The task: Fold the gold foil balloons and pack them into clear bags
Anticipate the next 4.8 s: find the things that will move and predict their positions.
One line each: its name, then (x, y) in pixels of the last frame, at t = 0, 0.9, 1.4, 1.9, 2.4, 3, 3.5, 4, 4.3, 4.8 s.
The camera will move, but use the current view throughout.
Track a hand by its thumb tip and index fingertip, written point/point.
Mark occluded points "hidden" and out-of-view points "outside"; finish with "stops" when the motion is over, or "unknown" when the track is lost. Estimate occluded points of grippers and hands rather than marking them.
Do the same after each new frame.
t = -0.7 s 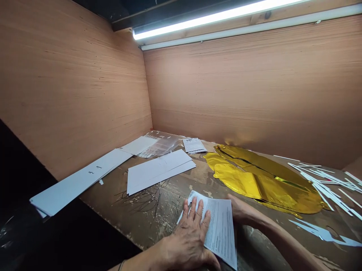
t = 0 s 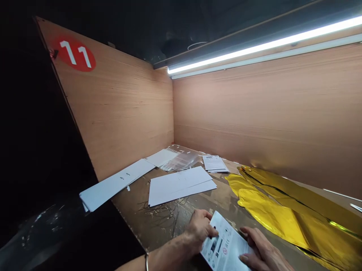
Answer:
white folding printed card: (226, 247) hidden hidden (255, 224) (251, 242) outside outside outside outside (254, 248)
clear plastic bag: hidden hidden (185, 155) (217, 233) (214, 245) (219, 250) (219, 229) (218, 225) (218, 222) (246, 189)

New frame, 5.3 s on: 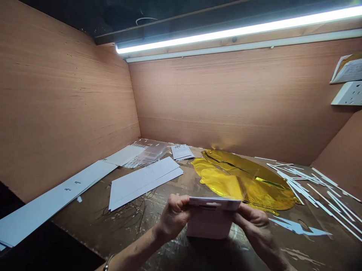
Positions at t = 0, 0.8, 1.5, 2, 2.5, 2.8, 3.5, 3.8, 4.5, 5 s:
white folding printed card: (211, 217) (198, 197) (198, 196) (199, 195) (199, 195) (199, 195) (195, 202) stops
clear plastic bag: (211, 218) (201, 201) (201, 200) (201, 200) (201, 200) (201, 200) (196, 207) (195, 207) (194, 212) (195, 211)
white straw: hidden hidden hidden (289, 202) (231, 205) (219, 208) hidden hidden hidden hidden
left hand: (200, 210)/(205, 210) (191, 200)/(185, 199) unknown
right hand: (227, 212)/(220, 208) (214, 205)/(217, 201) (316, 199)/(322, 203) (310, 217)/(300, 211) (244, 216)/(245, 227) (221, 208)/(225, 208) (216, 221)/(216, 225) (219, 223)/(219, 229) (216, 229)/(215, 225) unknown

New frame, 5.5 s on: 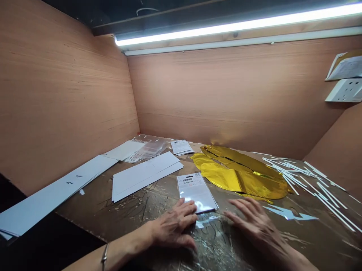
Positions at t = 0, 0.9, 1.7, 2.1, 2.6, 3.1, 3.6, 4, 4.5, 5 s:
white folding printed card: (196, 193) (196, 197) (194, 183) (180, 142) (180, 145) (173, 146) stops
clear plastic bag: (197, 197) (195, 199) (194, 185) (180, 142) (180, 145) (173, 146) stops
gold foil balloon: hidden hidden hidden (242, 165) (247, 165) (246, 154) (248, 139) (230, 158) (210, 201) (222, 211)
left hand: (199, 254)/(200, 223) (189, 215)/(190, 225) (185, 189)/(178, 182) (177, 144)/(173, 142) (177, 140)/(175, 141) (229, 154)/(226, 145) (209, 149)/(209, 153) (185, 154)/(190, 157) (172, 167)/(175, 170) (206, 188)/(211, 189)
right hand: (241, 221)/(227, 214) (221, 215)/(219, 220) (212, 191)/(215, 198) (253, 175)/(255, 164) (265, 168)/(261, 169) (259, 138)/(259, 143) (269, 117)/(270, 122) (274, 155)/(272, 162) unknown

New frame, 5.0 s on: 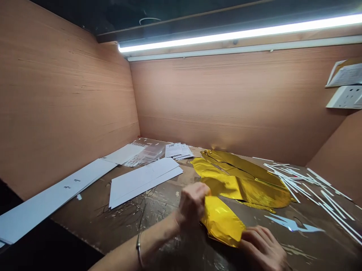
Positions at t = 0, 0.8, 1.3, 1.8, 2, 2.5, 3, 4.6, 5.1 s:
gold foil balloon: (222, 221) (211, 206) (205, 210) (207, 211) (207, 215) (211, 210) (212, 207) (214, 212) (214, 213)
left hand: (206, 195)/(210, 196) (219, 241)/(223, 227) (210, 226)/(215, 229) (211, 237)/(205, 211) (219, 264)/(208, 229) (220, 256)/(216, 217) (211, 247)/(213, 216) (203, 210)/(203, 208) (151, 183)/(145, 173)
right hand: (250, 249)/(240, 248) (225, 207)/(224, 207) (204, 203)/(199, 192) (205, 200)/(203, 196) (204, 200)/(202, 196) (215, 195)/(211, 192) (215, 231)/(209, 231) (223, 216)/(221, 219) unknown

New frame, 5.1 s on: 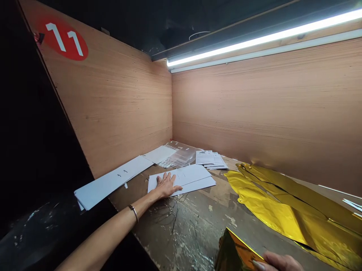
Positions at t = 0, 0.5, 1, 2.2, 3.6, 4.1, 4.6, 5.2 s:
gold foil balloon: (266, 248) (269, 251) (233, 232) hidden hidden hidden hidden hidden
white folding printed card: (180, 180) (199, 187) (205, 213) (228, 234) hidden hidden hidden (253, 228)
clear plastic bag: hidden hidden hidden hidden (184, 154) (185, 156) (188, 171) (220, 238)
left hand: (183, 187)/(178, 176) (188, 197)/(192, 191) (184, 208)/(192, 204) outside/(222, 219) (184, 155)/(184, 154) (183, 155)/(181, 154) (195, 163)/(195, 167) (215, 230)/(202, 215)

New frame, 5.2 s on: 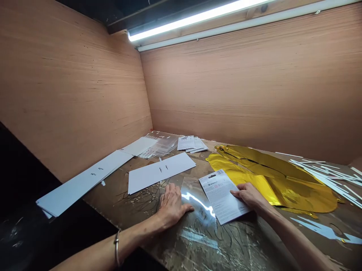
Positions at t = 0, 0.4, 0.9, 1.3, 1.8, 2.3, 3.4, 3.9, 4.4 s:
white folding printed card: (224, 196) (227, 195) (236, 199) (223, 253) (223, 233) (227, 223) (232, 209) (229, 201) (224, 194)
clear plastic bag: (198, 211) (192, 202) (199, 198) (203, 186) (194, 189) (206, 183) (232, 211) (229, 203) (224, 196)
left hand: (193, 205)/(183, 195) (190, 193)/(188, 193) (198, 201)/(194, 203) (202, 190)/(196, 198) (192, 190)/(189, 199) (203, 189)/(200, 195) (221, 208)/(230, 207) (222, 220)/(225, 214) (216, 200)/(218, 201)
right hand: (231, 192)/(238, 197) (232, 191)/(235, 196) (242, 194)/(244, 199) (248, 258)/(245, 250) (233, 223)/(236, 234) (240, 216)/(238, 223) (246, 210)/(238, 206) unknown

